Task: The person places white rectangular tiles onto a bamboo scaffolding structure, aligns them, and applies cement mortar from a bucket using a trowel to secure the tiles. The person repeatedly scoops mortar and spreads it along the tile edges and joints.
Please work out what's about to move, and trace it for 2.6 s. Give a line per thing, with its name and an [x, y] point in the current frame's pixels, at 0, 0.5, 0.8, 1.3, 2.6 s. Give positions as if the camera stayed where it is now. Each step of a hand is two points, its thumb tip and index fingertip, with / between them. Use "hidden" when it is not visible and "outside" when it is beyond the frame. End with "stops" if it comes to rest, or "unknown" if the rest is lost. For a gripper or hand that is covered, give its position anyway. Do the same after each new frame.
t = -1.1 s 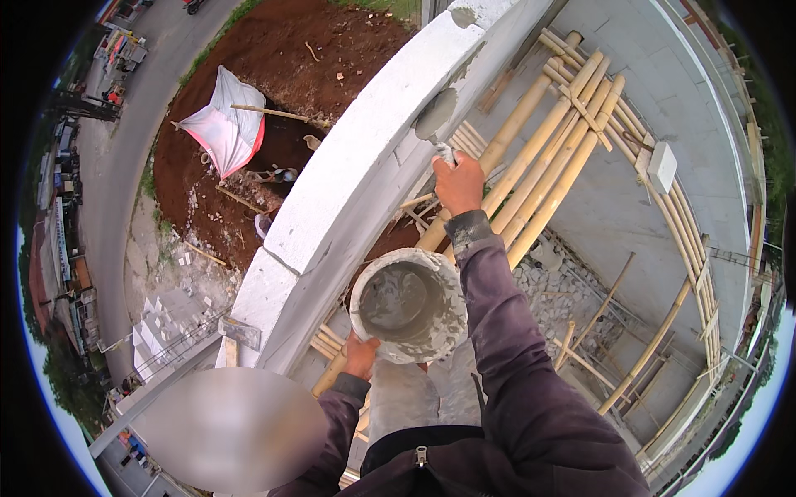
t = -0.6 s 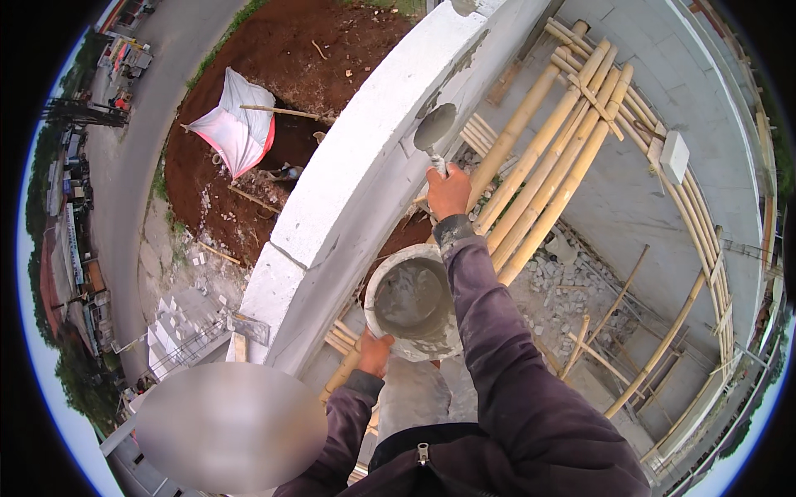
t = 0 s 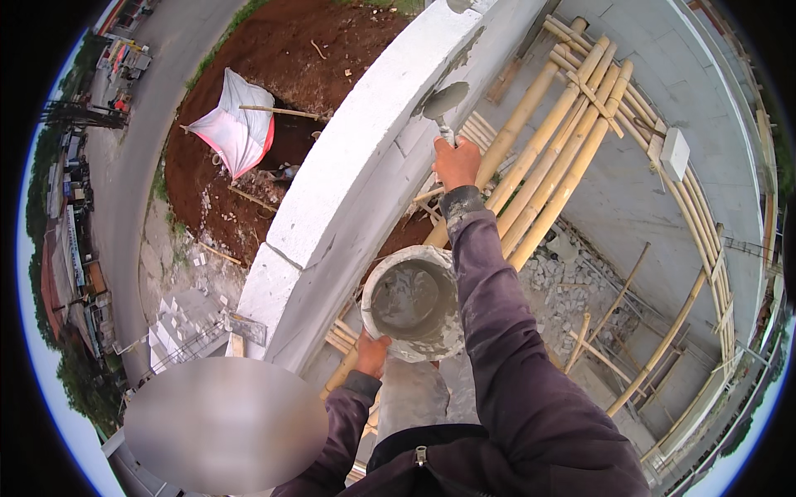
white mortar bucket: [415, 302] [442, 262] [462, 255] [478, 242] [450, 268]
metal trowel: [444, 111] [516, 254] [492, 231] [483, 257] [444, 158]
left hand: [390, 340]/[383, 316] [408, 290]/[396, 256] [424, 266]/[410, 227] [435, 266]/[427, 231] [423, 302]/[417, 283]
right hand: [440, 140]/[443, 153] [545, 260]/[545, 243] [527, 241]/[524, 229] [506, 268]/[509, 257] [448, 202]/[448, 207]

